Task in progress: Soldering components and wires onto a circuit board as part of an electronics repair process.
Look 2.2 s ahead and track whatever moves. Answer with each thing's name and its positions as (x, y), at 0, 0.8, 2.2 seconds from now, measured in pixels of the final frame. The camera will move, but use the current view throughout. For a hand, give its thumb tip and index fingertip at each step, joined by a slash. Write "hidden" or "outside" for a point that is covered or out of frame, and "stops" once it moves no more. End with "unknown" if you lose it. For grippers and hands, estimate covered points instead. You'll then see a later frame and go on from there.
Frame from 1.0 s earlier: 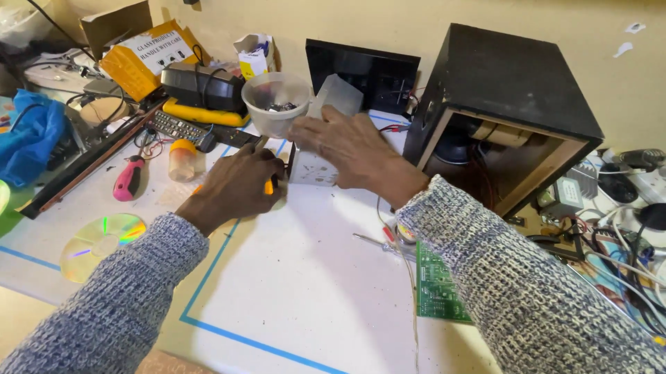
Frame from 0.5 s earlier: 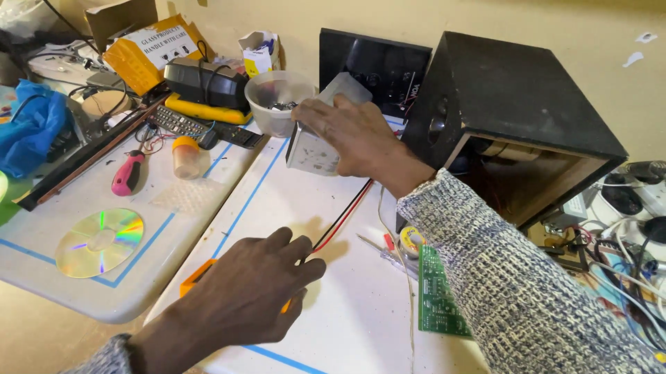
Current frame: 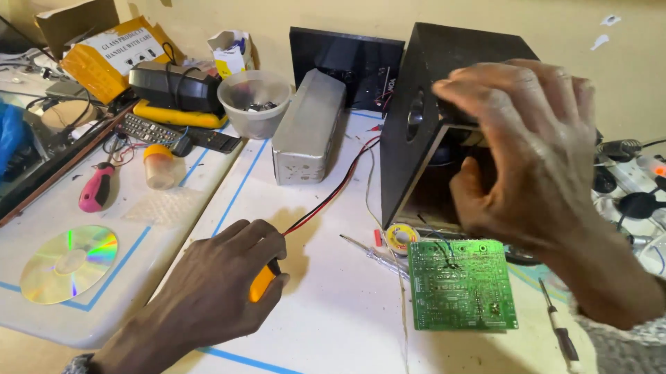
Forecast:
orange multimeter with test leads: (250, 280) (209, 243) hidden
black wooden speaker cabinet: (458, 125) (524, 120) (494, 96)
left hand: (278, 277)/(275, 262) (242, 198)/(229, 198) unknown
right hand: (465, 156)/(439, 89) (588, 105)/(583, 75) (539, 29)/(530, 22)

